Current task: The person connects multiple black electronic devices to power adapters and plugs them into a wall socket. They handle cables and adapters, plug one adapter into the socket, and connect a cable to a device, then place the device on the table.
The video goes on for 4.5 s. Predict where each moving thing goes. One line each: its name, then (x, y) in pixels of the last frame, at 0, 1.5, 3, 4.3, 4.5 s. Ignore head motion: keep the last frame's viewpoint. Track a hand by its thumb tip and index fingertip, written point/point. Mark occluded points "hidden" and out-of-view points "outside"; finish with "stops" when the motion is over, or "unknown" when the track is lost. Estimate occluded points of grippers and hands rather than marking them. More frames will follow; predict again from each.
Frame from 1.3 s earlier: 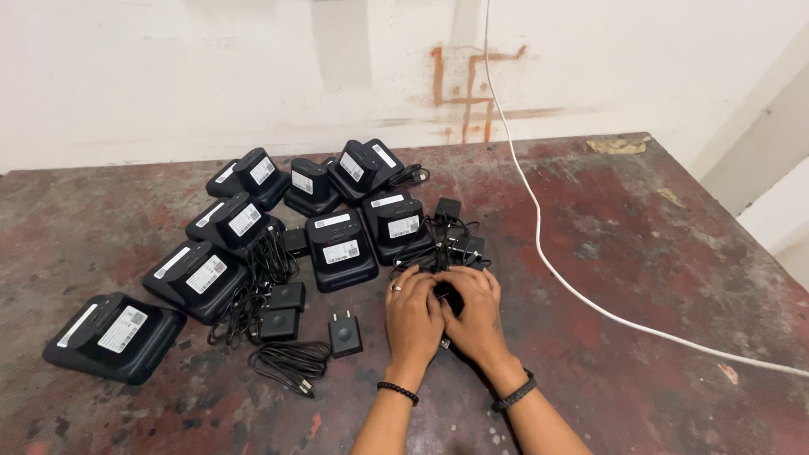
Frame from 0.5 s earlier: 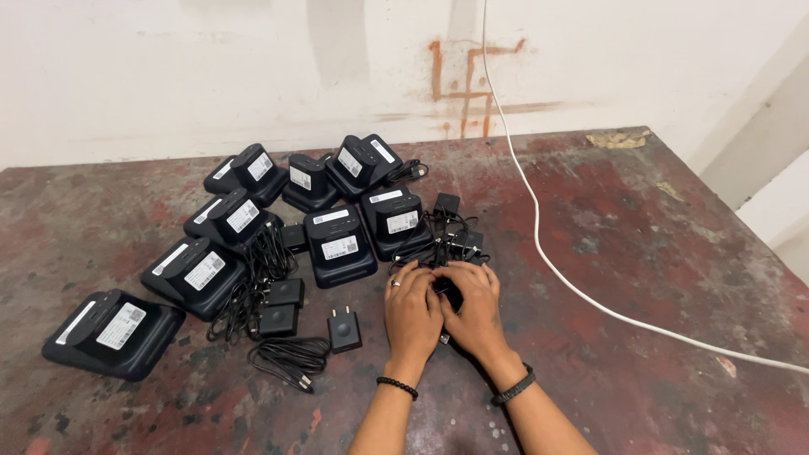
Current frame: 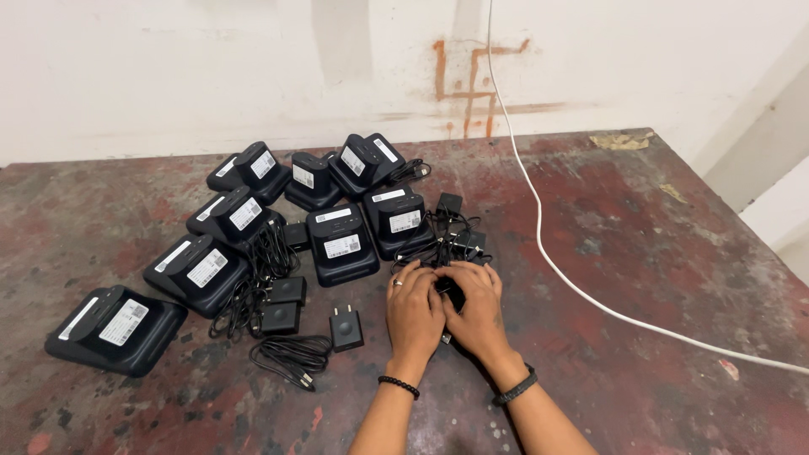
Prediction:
black power adapter: (446, 288) (423, 293) (423, 293) (383, 275) (367, 264)
black USB cable: (447, 322) (436, 338) (436, 338) (429, 339) (408, 293)
left hand: (431, 285)/(434, 276) (401, 284)/(408, 286) (394, 273)/(402, 281) (382, 260)/(367, 267) (387, 244)/(367, 234)
right hand: (442, 295)/(440, 274) (507, 269)/(496, 270) (433, 302)/(436, 277) (446, 299)/(438, 308) (456, 256)/(435, 256)

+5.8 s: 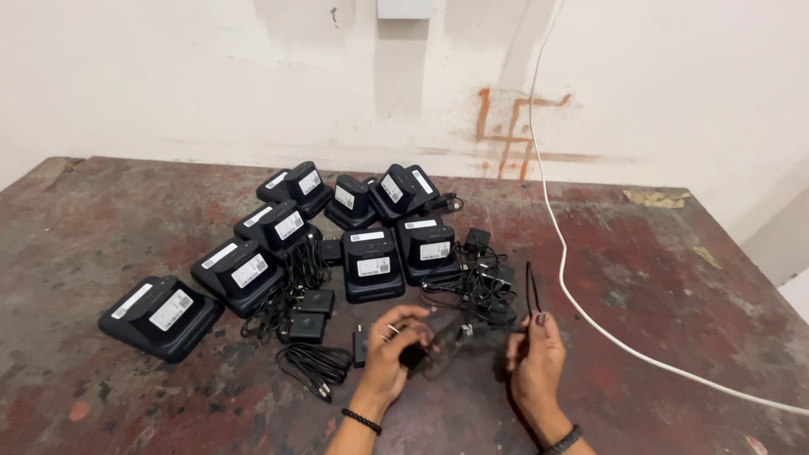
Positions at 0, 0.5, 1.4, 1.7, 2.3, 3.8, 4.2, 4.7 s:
black power adapter: (412, 351) (424, 351) (422, 348) (425, 355) (426, 365) (447, 352) (419, 350) (424, 331)
black USB cable: (465, 331) (455, 336) (454, 355) (448, 337) (460, 343) (478, 354) (463, 347) (465, 344)
left hand: (420, 324)/(427, 308) (434, 336)/(432, 290) (429, 329)/(434, 305) (434, 340)/(435, 282) (429, 350)/(443, 299) (457, 347)/(459, 330) (396, 320)/(417, 330) (404, 320)/(415, 310)
right hand: (539, 319)/(524, 326) (489, 367)/(471, 354) (469, 356)/(471, 317) (445, 375)/(451, 345) (488, 334)/(486, 307) (533, 320)/(525, 310) (497, 338)/(489, 322) (485, 338)/(492, 321)

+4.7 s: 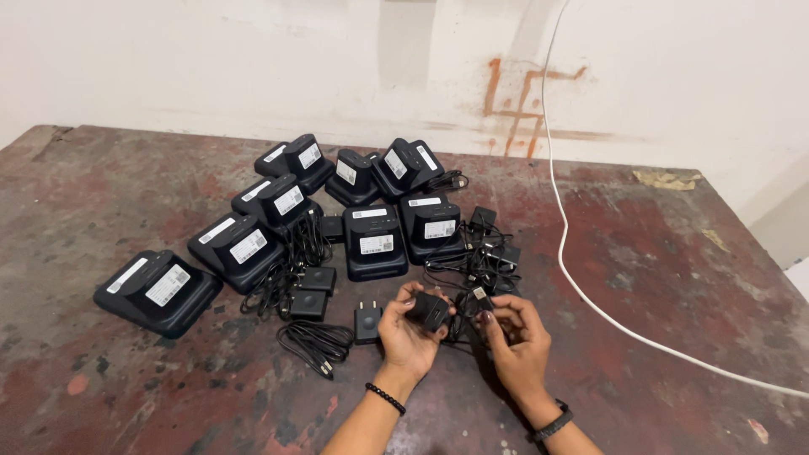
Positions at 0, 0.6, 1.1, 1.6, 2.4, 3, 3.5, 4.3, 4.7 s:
black power adapter: (427, 311) (437, 302) (434, 302) (447, 298) (472, 289) (478, 289) (477, 288) (469, 286) (459, 284)
black USB cable: (469, 324) (461, 342) (455, 345) (459, 345) (472, 354) (475, 348) (475, 349) (471, 345) (473, 331)
left hand: (408, 300)/(419, 289) (433, 290)/(434, 277) (440, 291)/(437, 277) (443, 290)/(437, 281) (456, 280)/(464, 283) (466, 280)/(472, 284) (469, 282)/(469, 280) (459, 276)/(460, 277) (439, 272)/(453, 276)
right hand: (489, 318)/(497, 302) (464, 335)/(470, 322) (459, 339)/(466, 326) (473, 327)/(470, 321) (484, 328)/(479, 341) (488, 323)/(479, 333) (491, 320)/(482, 332) (488, 316)/(476, 320) (485, 311)/(486, 290)

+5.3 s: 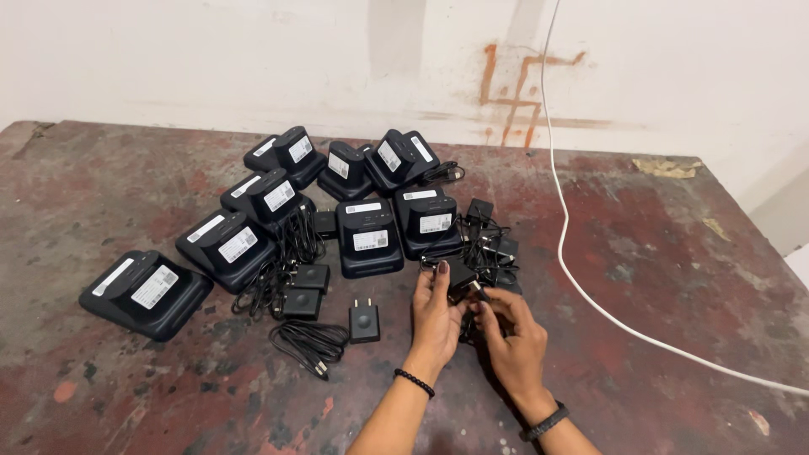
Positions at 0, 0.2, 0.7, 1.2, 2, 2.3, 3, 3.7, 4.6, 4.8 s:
black power adapter: (458, 277) (458, 276) (458, 273) (464, 276) (462, 282) (464, 283) (465, 273) (475, 201) outside outside
black USB cable: (471, 324) (470, 325) (467, 325) (468, 330) (470, 340) (471, 340) (469, 331) (468, 306) (444, 272) (447, 255)
left hand: (440, 266)/(448, 268) (443, 267)/(447, 269) (452, 270)/(447, 270) (452, 268)/(458, 262) (458, 273)/(455, 275) (462, 277)/(456, 279) (452, 269)/(456, 270) (458, 193)/(475, 192) (497, 47)/outside (486, 26)/outside
right hand: (484, 305)/(488, 288) (479, 310)/(483, 297) (477, 311)/(478, 298) (484, 306)/(472, 312) (476, 308)/(467, 329) (476, 307)/(465, 328) (487, 290)/(469, 312) (478, 234)/(495, 201) (527, 17)/outside (497, 2)/outside

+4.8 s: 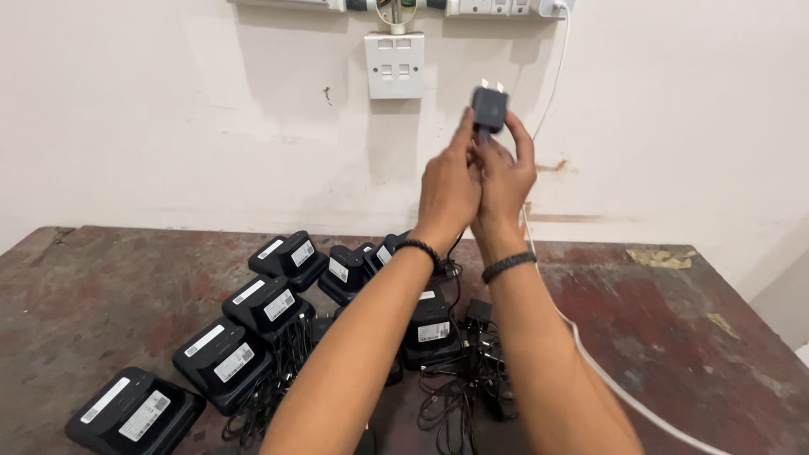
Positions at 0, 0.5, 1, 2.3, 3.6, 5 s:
black power adapter: (489, 109) (485, 39) (482, 14) (478, 6) hidden hidden
black USB cable: (450, 379) (463, 249) (465, 239) (468, 150) (458, 305) (461, 400)
left hand: (473, 163)/(467, 107) (473, 93)/(464, 42) (475, 65)/(465, 25) (491, 224)/(490, 180) (465, 335)/(471, 325) (444, 413)/(451, 409)
right hand: (481, 144)/(505, 113) (481, 67)/(494, 44) (483, 37)/(495, 8) outside (482, 362)/(492, 303) (513, 412)/(500, 405)

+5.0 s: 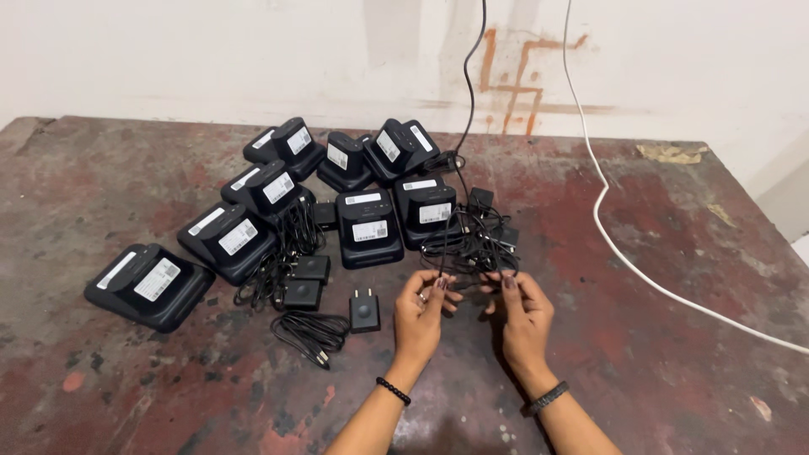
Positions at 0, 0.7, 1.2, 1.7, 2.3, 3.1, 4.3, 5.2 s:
black USB cable: (458, 272) (469, 258) (483, 239) (463, 220) (439, 247) (434, 225) (496, 227) (484, 232)
left hand: (441, 283)/(447, 280) (450, 240)/(446, 227) (496, 204)/(495, 203) (463, 195)/(473, 197) (436, 184)/(430, 193) (406, 171)/(424, 183) (472, 238)/(457, 170) (474, 231)/(458, 227)
right hand: (507, 280)/(495, 276) (469, 297)/(475, 293) (484, 276)/(483, 274) (511, 231)/(507, 200) (482, 291)/(464, 277) (489, 262)/(483, 238) (555, 230)/(552, 226) (503, 241)/(493, 235)

